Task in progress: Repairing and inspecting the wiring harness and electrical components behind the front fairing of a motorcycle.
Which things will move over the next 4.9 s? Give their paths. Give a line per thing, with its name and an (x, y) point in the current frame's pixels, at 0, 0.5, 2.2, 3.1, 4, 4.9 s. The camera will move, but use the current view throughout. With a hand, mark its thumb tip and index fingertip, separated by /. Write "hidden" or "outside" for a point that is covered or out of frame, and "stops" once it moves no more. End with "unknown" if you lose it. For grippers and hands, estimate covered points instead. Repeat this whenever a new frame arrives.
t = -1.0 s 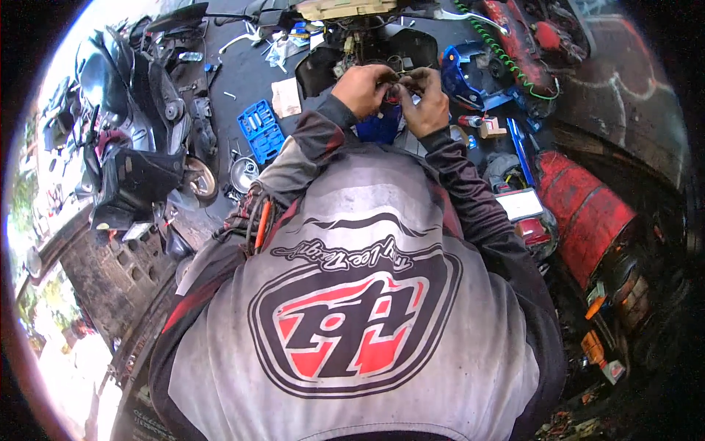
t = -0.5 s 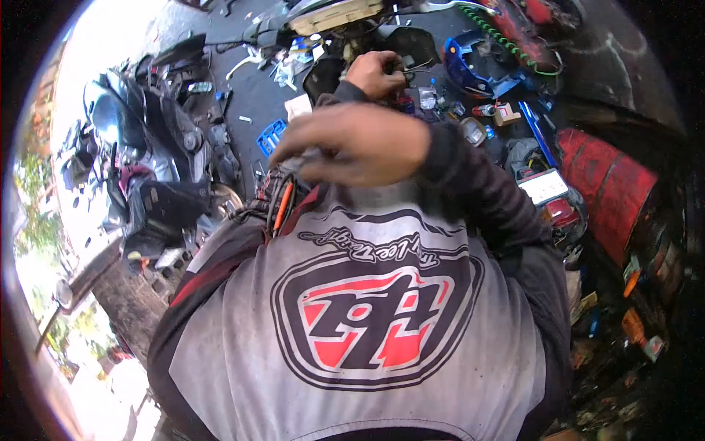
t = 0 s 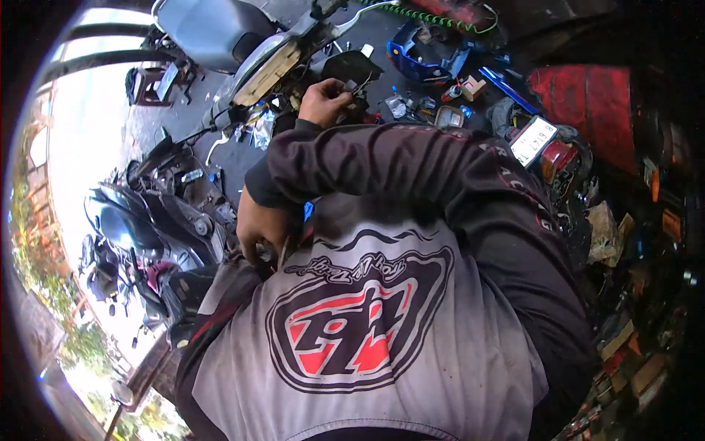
orange-handled pliers: (275, 249) (418, 110) (368, 110) (365, 107) (361, 107) (412, 103)
left hand: (349, 95)/(347, 92) (356, 89)/(357, 88) (349, 86)/(345, 85) (347, 83)/(342, 81) (344, 82)/(339, 79) (350, 91)/(342, 85)
right hand: (302, 256)/(281, 254) (403, 143)/(422, 133) (364, 120)/(384, 109) (363, 117)/(381, 104) (358, 115)/(373, 109) (407, 87)/(399, 106)

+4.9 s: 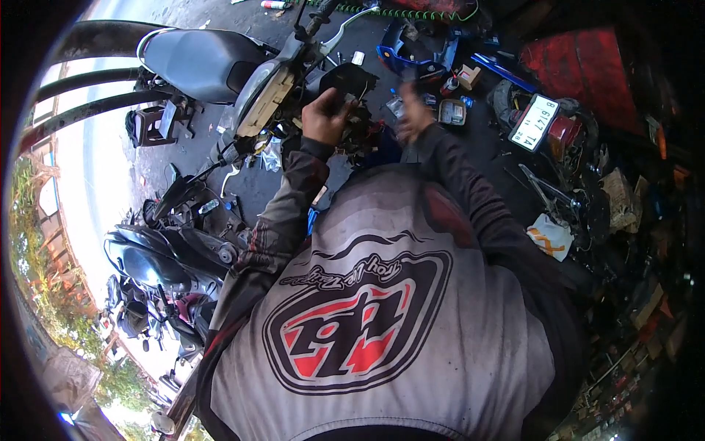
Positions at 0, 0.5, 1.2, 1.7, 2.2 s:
orange-handled pliers: (412, 105) (462, 157) hidden hidden hidden
motorcycle wiring harness wires: (350, 104) (352, 111) (352, 111) (338, 136) (355, 149)
left hand: (350, 105)/(340, 101) (332, 132)/(335, 123) (314, 153)/(313, 142) (296, 160)/(294, 155) (324, 172)/(320, 164)
right hand: (405, 91)/(400, 110) (462, 157)/(473, 154) (428, 150)/(431, 146) (349, 142)/(339, 138) (367, 149)/(365, 149)

